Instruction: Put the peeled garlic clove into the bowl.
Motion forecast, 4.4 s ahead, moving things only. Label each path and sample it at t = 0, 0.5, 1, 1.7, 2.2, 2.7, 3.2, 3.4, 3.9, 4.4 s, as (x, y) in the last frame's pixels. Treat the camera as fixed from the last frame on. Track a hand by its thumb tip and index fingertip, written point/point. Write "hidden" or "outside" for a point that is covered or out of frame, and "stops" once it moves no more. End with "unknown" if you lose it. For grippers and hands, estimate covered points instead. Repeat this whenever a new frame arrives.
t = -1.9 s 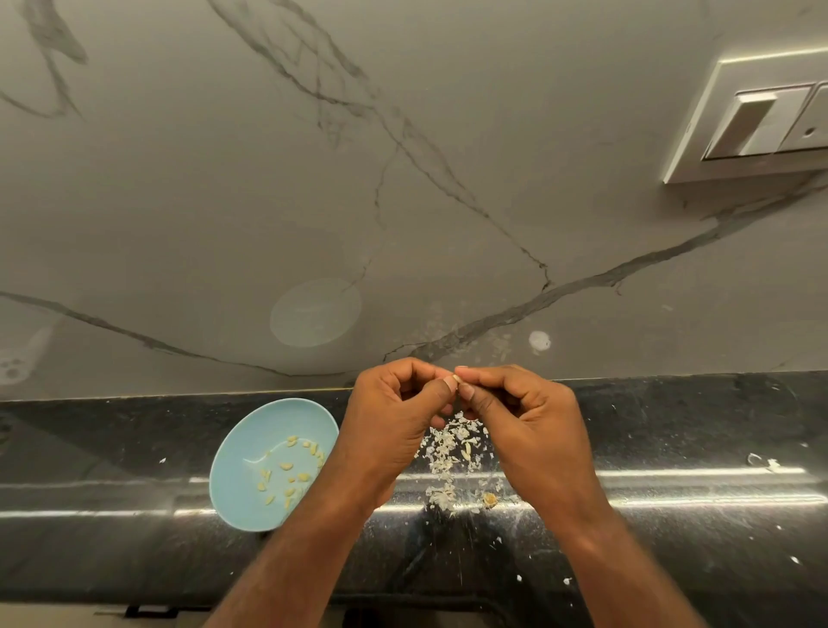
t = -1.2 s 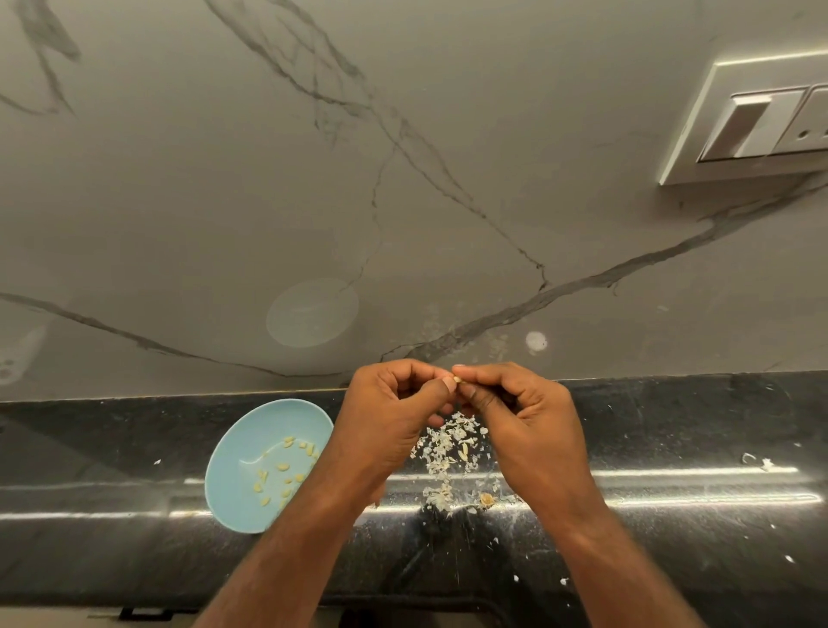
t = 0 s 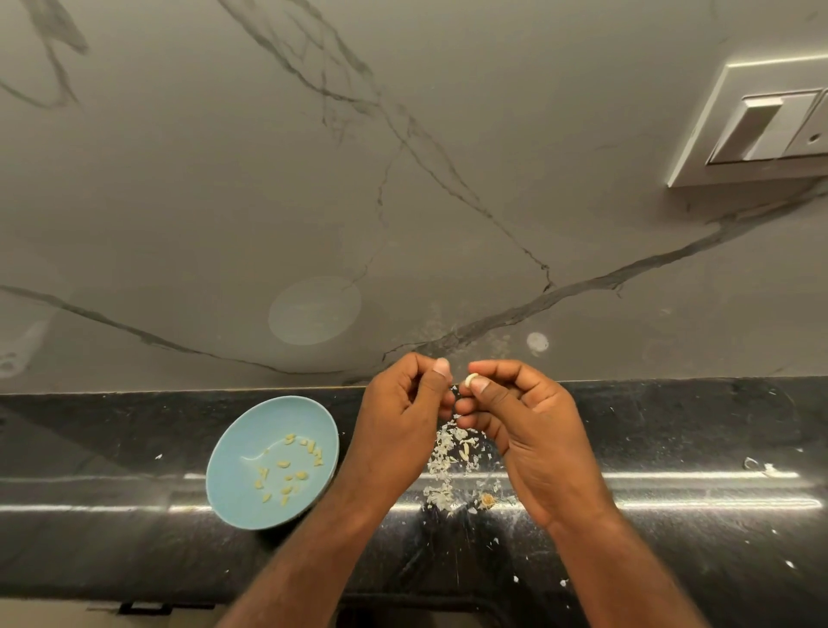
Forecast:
small garlic clove: (471, 379) (459, 378) (466, 385) (464, 383) (462, 389) (462, 389) (456, 387) (456, 389) hidden hidden
left hand: (441, 364)/(457, 387) (452, 379)/(463, 373) (456, 393)/(469, 369) (464, 392)/(472, 373) (462, 393)/(470, 381) (462, 396)/(473, 386) (456, 401)/(461, 366) (443, 397)/(457, 379) (420, 392)/(419, 384) (406, 391)/(394, 356)
right hand: (473, 385)/(467, 370) (465, 386)/(462, 377) (461, 388)/(457, 391) (466, 384)/(461, 389) (462, 387)/(456, 395) (457, 393)/(463, 403) (457, 390)/(459, 397) (460, 387)/(457, 397) (475, 370)/(473, 364) (417, 388)/(396, 382)

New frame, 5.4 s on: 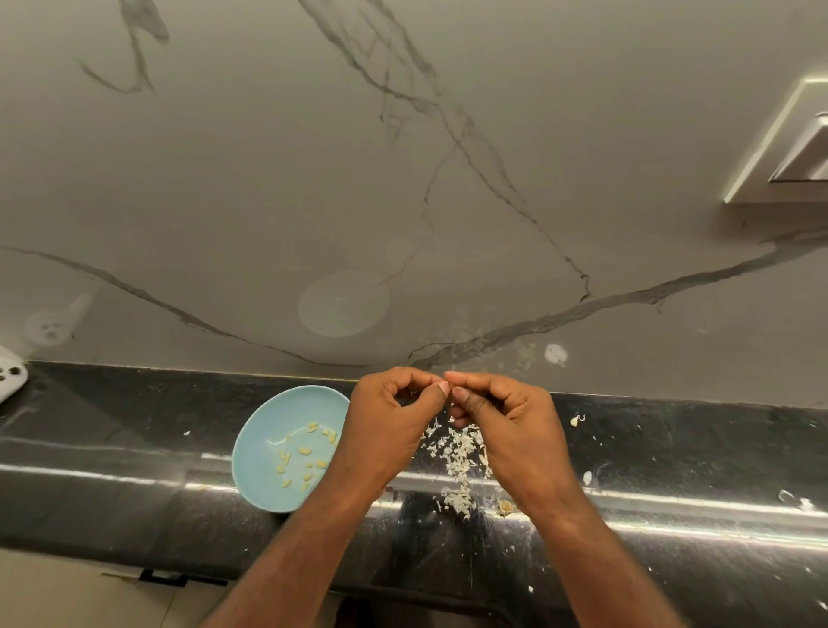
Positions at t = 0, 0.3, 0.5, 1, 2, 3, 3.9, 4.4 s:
clump of papery garlic skins: (537, 434) (537, 434) (537, 434) (537, 434) (537, 434) (537, 434) (537, 434) (509, 445)
left hand: (445, 383)/(454, 384) (447, 389)/(456, 395) (448, 388)/(457, 396) (449, 391)/(458, 398) (427, 446)/(445, 457) (449, 443)/(464, 428) (465, 439)/(477, 432) (482, 448)/(492, 441)
right hand: (455, 394)/(445, 373) (458, 398)/(447, 379) (460, 398)/(446, 380) (460, 398)/(446, 383) (406, 412)/(414, 414) (536, 430)/(531, 433) (560, 422)/(540, 410) (517, 451)/(510, 448)

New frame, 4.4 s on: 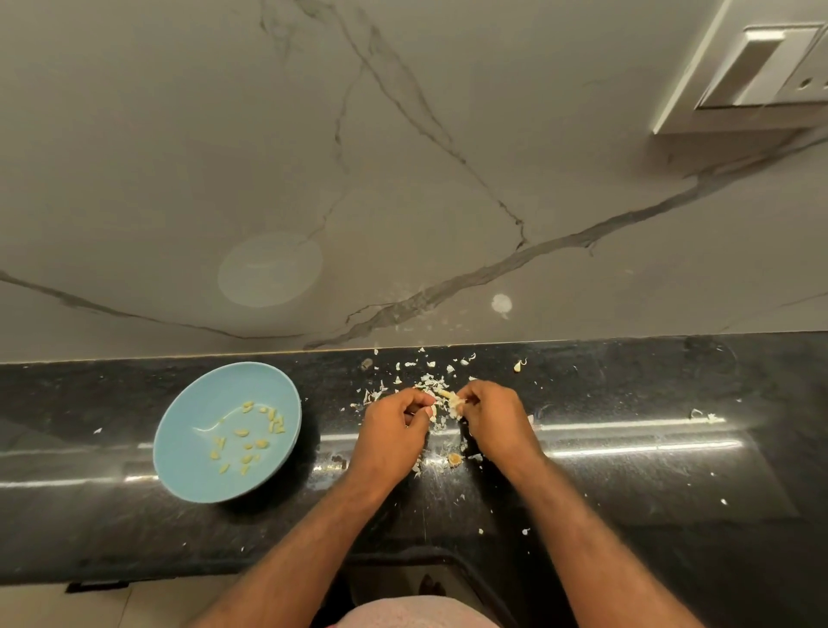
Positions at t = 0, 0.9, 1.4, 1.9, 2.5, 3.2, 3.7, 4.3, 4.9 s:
small garlic clove: hidden hidden hidden hidden hidden hidden (387, 386) (362, 343) (375, 328)
clump of papery garlic skins: (452, 401) (397, 408) stops
left hand: (427, 406)/(436, 398) (400, 393)/(400, 408) (388, 389)/(393, 399) (426, 413)/(427, 426) (416, 424)/(418, 440) (391, 439)/(407, 431) (380, 386)/(392, 385) (360, 343)/(367, 341) (378, 329)/(377, 334)
right hand: (463, 404)/(456, 401) (463, 395)/(458, 403) (446, 424)/(439, 427) (441, 424)/(438, 425) (459, 416)/(454, 416) (456, 431)/(444, 438) (389, 393)/(386, 380) (364, 347)/(365, 339) (379, 339)/(370, 322)

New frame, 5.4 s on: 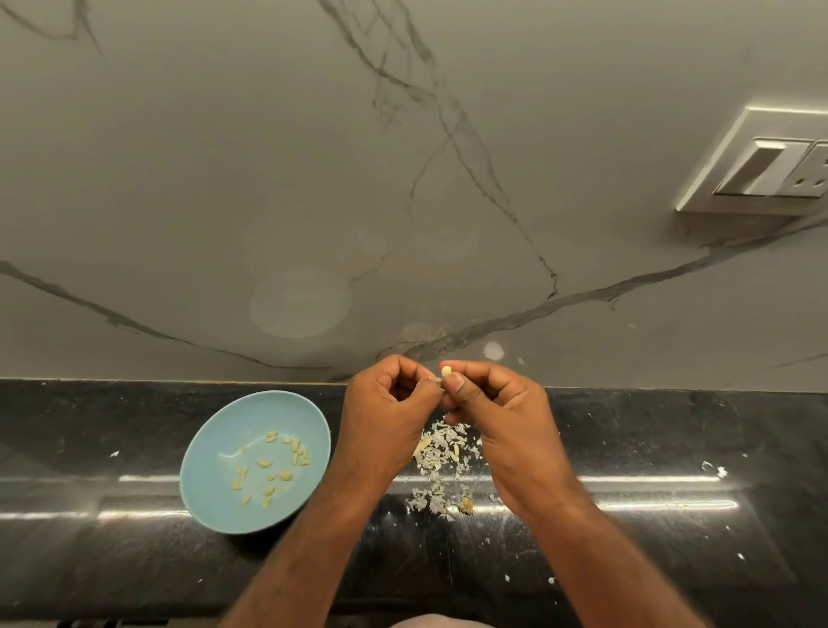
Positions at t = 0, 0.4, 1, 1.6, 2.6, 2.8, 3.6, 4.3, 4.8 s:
left hand: (435, 377)/(437, 387) (412, 375)/(424, 367) (435, 375)/(439, 369) (442, 361)/(447, 354) (430, 367)/(439, 356) (428, 367)/(442, 355) (432, 363)/(436, 354) (449, 368)/(461, 359) (441, 365)/(448, 351)
right hand: (447, 380)/(440, 368) (446, 379)/(438, 366) (442, 377)/(438, 378) (450, 361)/(447, 365) (443, 372)/(440, 376) (454, 375)/(446, 378) (467, 364)/(461, 369) (453, 370)/(457, 380) (457, 373)/(457, 379)

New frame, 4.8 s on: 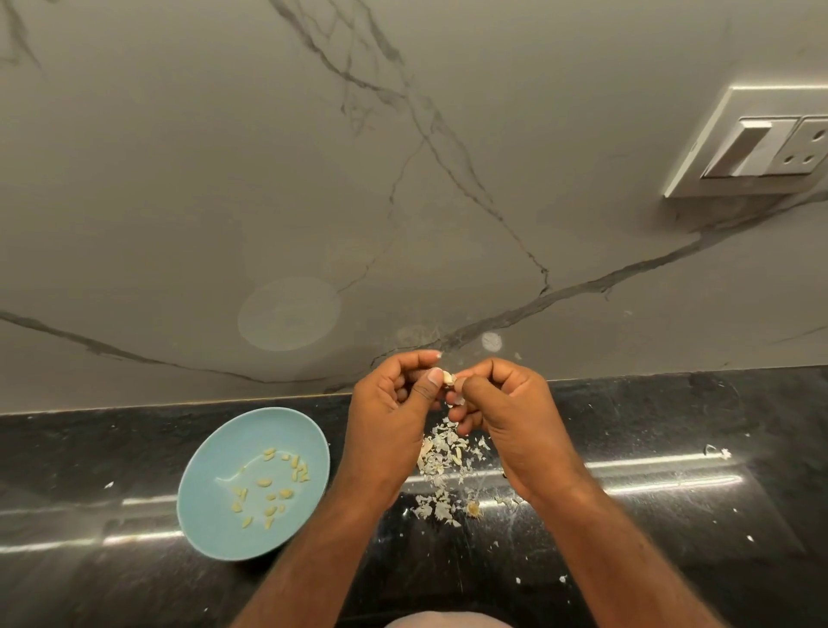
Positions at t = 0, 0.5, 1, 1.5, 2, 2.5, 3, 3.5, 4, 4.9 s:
small garlic clove: (448, 378) (439, 375) (438, 373) (442, 375) (446, 373) (444, 374) (443, 379) (445, 373) (437, 375) (431, 370)
right hand: (452, 381)/(452, 387) (466, 380)/(454, 388) (444, 386)/(439, 374) (445, 380)/(442, 378) (445, 378)/(447, 376) (445, 380)/(446, 379) (441, 382)/(441, 387) (441, 375)/(445, 379) (437, 383)/(440, 381) (451, 384)/(439, 349)

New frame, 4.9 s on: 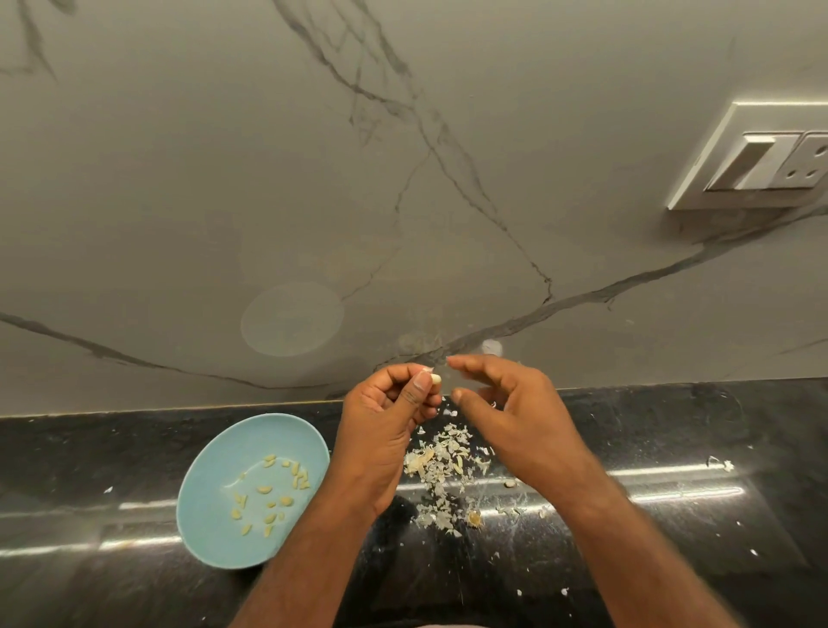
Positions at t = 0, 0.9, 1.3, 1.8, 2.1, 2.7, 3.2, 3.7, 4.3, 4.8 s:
small garlic clove: (435, 378) (442, 381) (441, 383) (440, 392) (436, 395) (440, 390) (443, 387) (454, 384) (448, 390) (444, 380)
left hand: (429, 380)/(435, 373) (440, 384)/(446, 375) (439, 386)/(447, 379) (449, 393)/(444, 393) (448, 396)/(440, 396) (444, 392)/(445, 393) (417, 391)/(427, 401) (404, 404)/(422, 371) (446, 394)/(447, 388) (440, 389)/(444, 373)
right hand: (454, 392)/(443, 357) (450, 377)/(448, 377) (449, 383)/(446, 380) (446, 393)/(445, 392) (447, 397)/(439, 395) (444, 394)/(438, 379) (453, 397)/(434, 382) (460, 389)/(448, 379) stops

